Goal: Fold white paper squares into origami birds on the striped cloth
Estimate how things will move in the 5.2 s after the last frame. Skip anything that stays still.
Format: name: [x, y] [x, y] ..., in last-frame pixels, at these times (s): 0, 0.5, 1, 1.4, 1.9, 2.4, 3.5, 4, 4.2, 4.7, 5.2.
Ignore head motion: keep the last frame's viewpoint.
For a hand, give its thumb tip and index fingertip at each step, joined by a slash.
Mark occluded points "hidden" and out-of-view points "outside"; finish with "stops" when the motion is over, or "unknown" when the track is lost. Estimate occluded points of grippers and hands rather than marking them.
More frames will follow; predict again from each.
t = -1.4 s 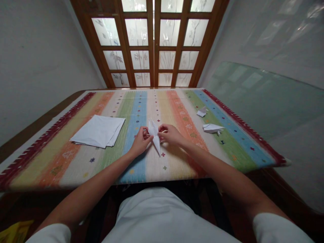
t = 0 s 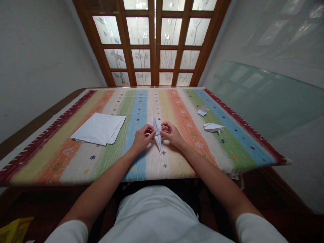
left hand: [157, 132]/[153, 132] [156, 130]/[156, 135] [156, 131]/[154, 130] [158, 133]/[156, 131] [158, 132]/[155, 132] [155, 131]/[148, 122] [160, 135]/[151, 128] [158, 133]/[155, 134] stops
right hand: [159, 133]/[161, 127] [155, 134]/[156, 132] [160, 136]/[156, 132] [158, 133]/[158, 133] [157, 135]/[157, 133] [157, 139]/[155, 138] [157, 134]/[158, 129] [160, 130]/[160, 132] stops

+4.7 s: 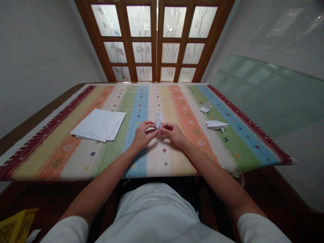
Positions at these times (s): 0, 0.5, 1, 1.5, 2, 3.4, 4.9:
white origami paper bird: [158, 124] [160, 124] [158, 124] [158, 126] [157, 126] [161, 130] [162, 131]
left hand: [158, 131]/[157, 129] [158, 130]/[156, 130] [155, 131]/[152, 123] [158, 130]/[156, 125] [156, 130]/[154, 127] [163, 140]/[160, 132] [161, 139]/[161, 131]
right hand: [159, 130]/[161, 131] [160, 129]/[160, 129] [161, 128]/[163, 124] [161, 130]/[161, 122] [157, 133]/[157, 127] [164, 125]/[164, 125] [165, 128]/[167, 129]

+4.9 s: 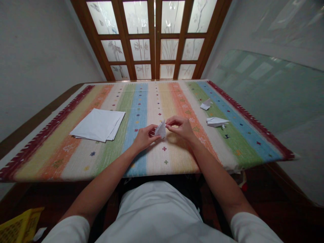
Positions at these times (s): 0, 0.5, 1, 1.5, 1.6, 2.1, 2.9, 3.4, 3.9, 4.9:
white origami paper bird: [161, 130] [162, 130] [158, 127] [160, 130] [160, 130] [156, 128] [155, 126] [156, 129] [158, 124] [160, 126]
left hand: [161, 138]/[161, 129] [162, 138]/[161, 130] [158, 136]/[157, 130] [160, 130]/[157, 133] [159, 129]/[157, 133] [151, 127]/[148, 131] [150, 121]/[147, 124] [154, 126]/[151, 125] [152, 123]/[151, 123] [155, 128]/[153, 125]
right hand: [164, 126]/[167, 127] [165, 126]/[172, 122] [161, 126]/[164, 123] [161, 127]/[163, 123] [161, 127]/[162, 122] [160, 127]/[163, 126] [162, 123]/[163, 123] [160, 127]/[161, 128] [166, 122]/[166, 120] [167, 123]/[167, 121]

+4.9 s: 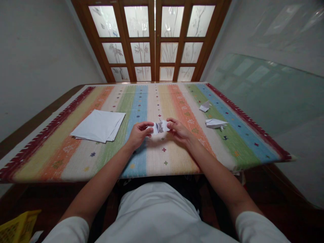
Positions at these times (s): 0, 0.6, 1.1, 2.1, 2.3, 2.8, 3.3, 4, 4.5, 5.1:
white origami paper bird: [160, 127] [159, 124] [162, 120] [195, 114] [201, 114] [199, 115] stops
white square paper sheet: [99, 125] [99, 125] [99, 125] [99, 125] [99, 125] [100, 124] [113, 121] [157, 123] stops
left hand: [155, 129]/[153, 126] [148, 123]/[146, 121] [147, 119]/[149, 122] unknown
right hand: [167, 124]/[167, 122] [171, 118]/[171, 116] [174, 115]/[175, 114] unknown

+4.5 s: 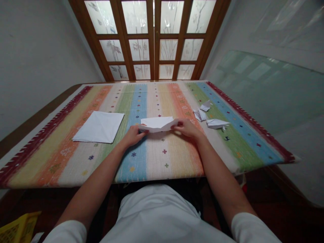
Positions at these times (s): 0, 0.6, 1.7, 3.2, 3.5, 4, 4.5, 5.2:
white square paper sheet: [158, 125] [158, 124] [157, 128] [153, 126] [152, 125] [152, 125] [160, 126] [152, 124]
left hand: [147, 131]/[148, 132] [145, 128]/[140, 117] [155, 136]/[154, 135] [155, 135]/[156, 135] [156, 137]/[157, 135] [157, 136]/[156, 135] [155, 131]/[155, 132] [148, 126]/[143, 114]
right hand: [172, 129]/[171, 128] [173, 126]/[173, 110] [166, 140]/[160, 134] [166, 131]/[163, 130] [162, 134]/[160, 133] [160, 134]/[160, 137] [174, 116]/[170, 117] [164, 132]/[159, 125]

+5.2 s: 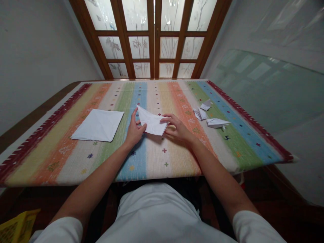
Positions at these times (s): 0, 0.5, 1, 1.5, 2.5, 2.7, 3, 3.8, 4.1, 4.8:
white square paper sheet: [152, 123] [155, 122] [155, 122] [154, 120] [157, 125] [160, 131] [160, 132] [162, 131] [161, 131] [155, 123]
left hand: [147, 124]/[143, 113] [156, 133]/[155, 124] [151, 131]/[154, 128] [157, 133]/[153, 132] [152, 130]/[151, 129] [154, 134]/[153, 130] [157, 134]/[156, 128] [154, 138]/[161, 134] [154, 137]/[157, 136] [148, 129]/[146, 125]
right hand: [164, 131]/[159, 124] [164, 125]/[163, 128] [162, 130]/[162, 127] [164, 129]/[162, 129] [163, 132]/[162, 123] [162, 125]/[162, 124] [160, 127]/[163, 126] [164, 126]/[162, 125] [168, 124]/[165, 124] [161, 129]/[163, 125]

